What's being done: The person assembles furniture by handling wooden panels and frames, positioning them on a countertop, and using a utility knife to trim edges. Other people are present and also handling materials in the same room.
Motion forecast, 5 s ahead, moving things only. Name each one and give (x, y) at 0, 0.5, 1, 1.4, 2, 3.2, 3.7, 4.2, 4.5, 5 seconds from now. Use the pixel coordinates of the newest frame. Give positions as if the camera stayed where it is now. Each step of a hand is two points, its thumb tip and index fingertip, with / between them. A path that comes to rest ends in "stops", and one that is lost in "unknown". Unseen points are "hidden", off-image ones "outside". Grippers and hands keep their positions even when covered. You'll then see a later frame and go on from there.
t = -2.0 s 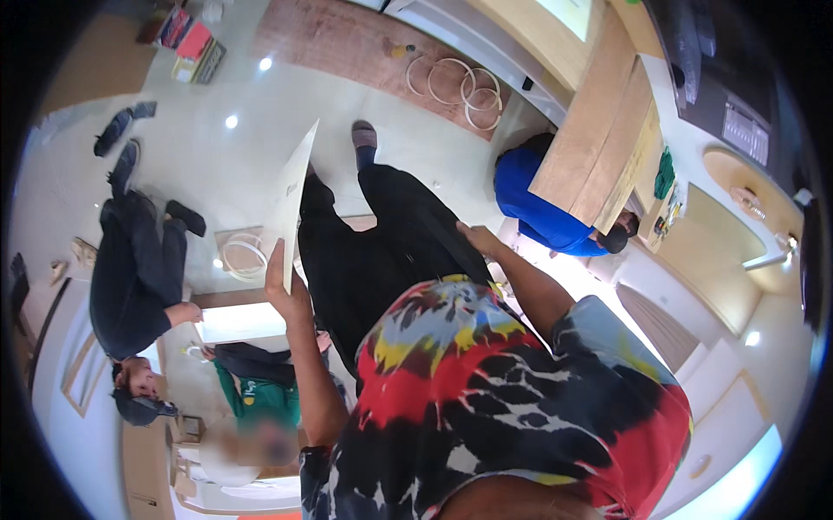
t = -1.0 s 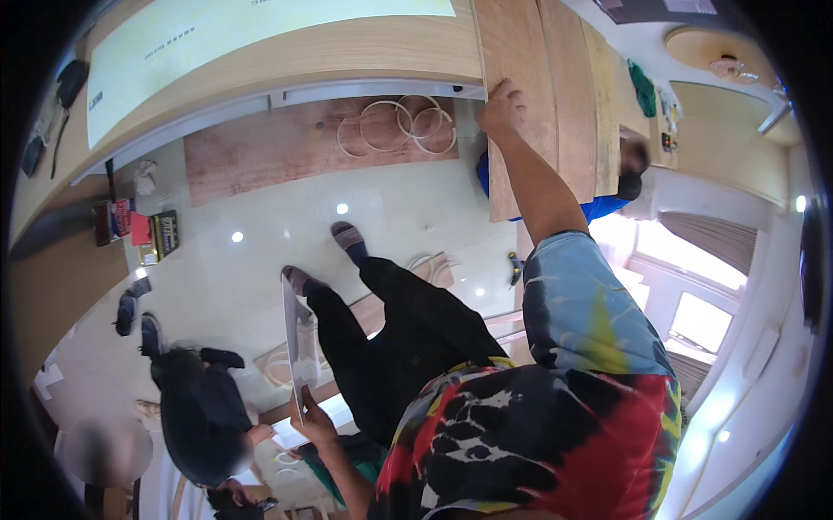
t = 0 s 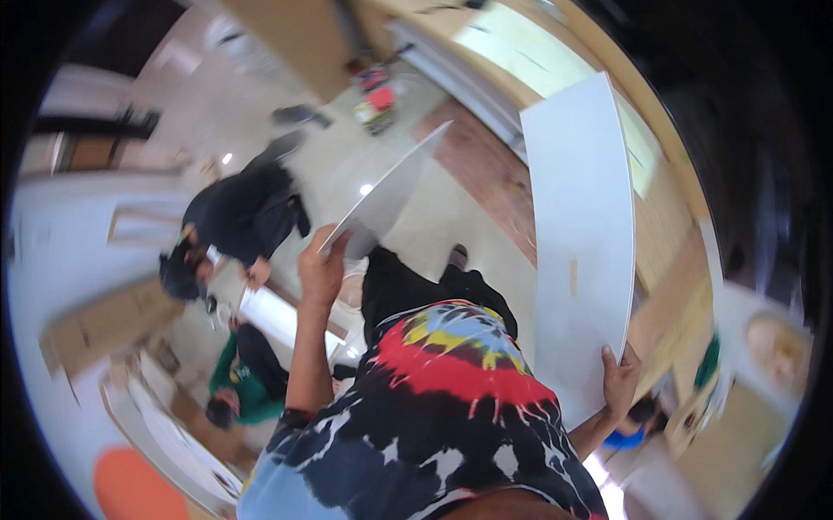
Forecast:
white laminate sheet: (388, 195) (138, 216) (70, 193) (78, 149) (86, 94) (114, 22) (125, 5) (125, 3) hidden hidden
plywood panel with white back: (582, 247) (372, 147) (252, 88) (206, 64) (160, 21) outside outside outside outside outside
left hand: (340, 239)/(337, 231) (132, 268)/(132, 268) (55, 239)/(56, 250) (62, 176)/(63, 183) (75, 109)/(75, 112) (102, 34)/(103, 36) (110, 16)/(112, 17) unknown
right hand: (606, 344)/(607, 334) (421, 174)/(425, 161) (277, 85)/(279, 78) (213, 52)/(216, 48) (142, 18)/(146, 14) outside outside outside outside (137, 7)/(144, 2)

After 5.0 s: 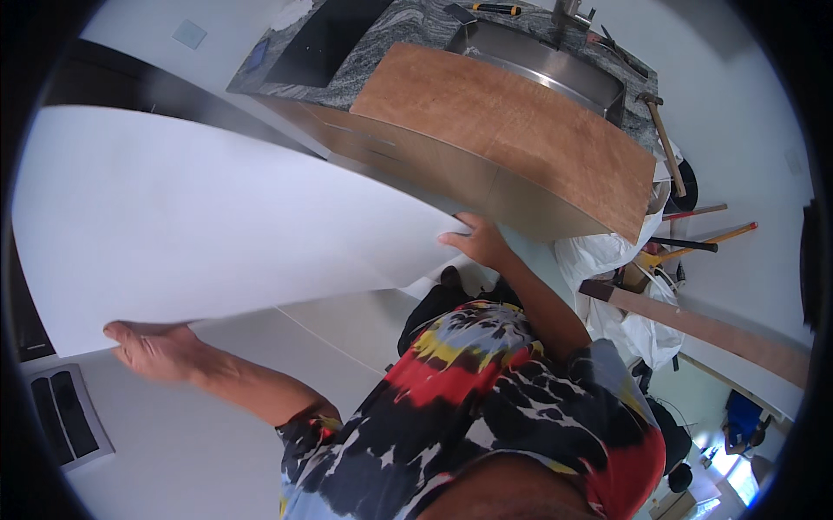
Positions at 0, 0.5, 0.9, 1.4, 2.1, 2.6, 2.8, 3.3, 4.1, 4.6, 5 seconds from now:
white laminate sheet: (208, 221) (464, 150) (526, 145) (504, 143) (507, 144) (481, 115) (490, 131) (501, 145) stops
left hand: (112, 322)/(109, 296) (333, 156)/(331, 149) (380, 130)/(385, 129) (365, 130)/(360, 130) (305, 139)/(313, 141) (316, 114)/(326, 106) (316, 112)/(319, 108) (340, 112)/(338, 114) (346, 115)/(342, 117) stops
right hand: (445, 243)/(447, 219) (642, 195)/(654, 166) (677, 184)/(688, 156) (674, 163)/(686, 130) (671, 151)/(685, 117) (738, 150)/(750, 104) (713, 161)/(730, 127) (667, 135)/(680, 107) (662, 131)/(674, 106) (658, 131)/(669, 105) (658, 126)/(670, 99)

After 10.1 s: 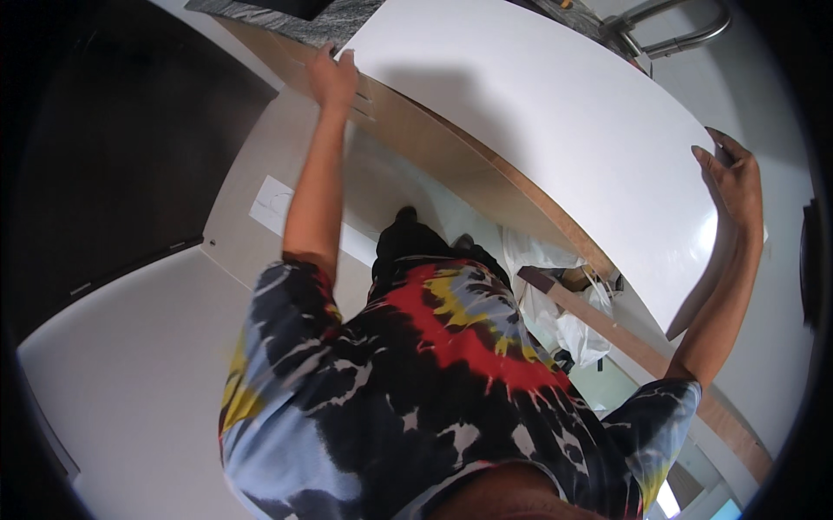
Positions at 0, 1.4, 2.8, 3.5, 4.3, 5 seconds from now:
white laminate sheet: (553, 120) (594, 128) (590, 139) (591, 133) (542, 103) (529, 100)
left hand: (353, 52)/(335, 48) (488, 110)/(482, 117) (511, 116)/(460, 97) (590, 191)/(575, 175) (584, 253)/(577, 245) outside
right hand: (695, 151)/(706, 134) (679, 127)/(689, 109) (652, 122)/(663, 103) (643, 123)/(657, 109) (641, 136)/(646, 122) (648, 163)/(647, 163)

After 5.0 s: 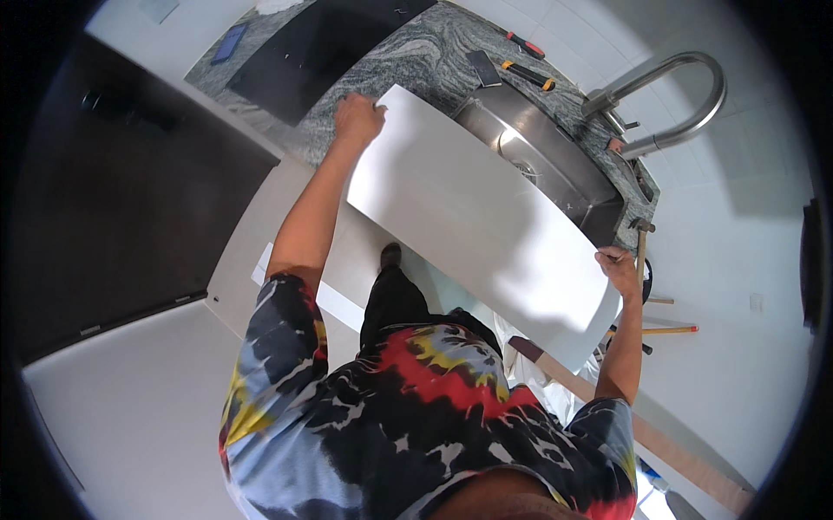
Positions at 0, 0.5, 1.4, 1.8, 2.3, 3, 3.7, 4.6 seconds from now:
white laminate sheet: (482, 224) (493, 237) (466, 206) (398, 199) (472, 185) (468, 199) (492, 202) (493, 208)
white cleaning rag: (276, 5) (276, 5) (276, 5) (282, 0) (299, 3) (519, 241) (421, 176) (499, 207)
left hand: (385, 110)/(376, 106) (373, 117)/(367, 120) (400, 130)/(388, 116) (391, 190)/(394, 166) (379, 208)/(389, 186) (340, 186)/(341, 166) (356, 154)/(358, 136) (424, 181)/(433, 153)
right hand: (597, 256)/(597, 254) (593, 259)/(593, 257) (481, 147)/(484, 138) (294, 13)/(302, 3) outside (522, 255)/(539, 247) (400, 194)/(423, 174) (471, 214)/(503, 210)

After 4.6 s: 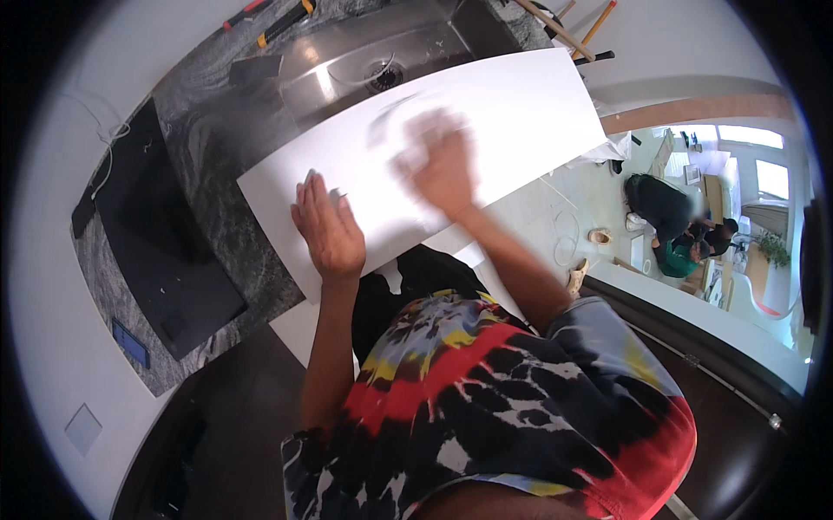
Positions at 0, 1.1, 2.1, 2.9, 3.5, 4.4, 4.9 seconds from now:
white laminate sheet: (423, 159) (380, 176) (409, 173) (437, 151) (426, 151) (553, 131) (573, 113)
white cleaning rag: (410, 133) (367, 101) (276, 240) (515, 86) (100, 265) (148, 254) (148, 254)
left hand: (344, 199)/(317, 176) (376, 247)/(367, 242) (281, 291)/(271, 280) (302, 180)/(277, 157) (401, 256)/(388, 228) (493, 158)/(478, 136) (544, 115)/(536, 92)
right hand: (398, 162)/(412, 125) (367, 131)/(369, 96) (297, 263)/(280, 232) (502, 94)/(515, 74) (132, 299)/(101, 266) (567, 199)/(566, 191) (582, 184)/(579, 179)

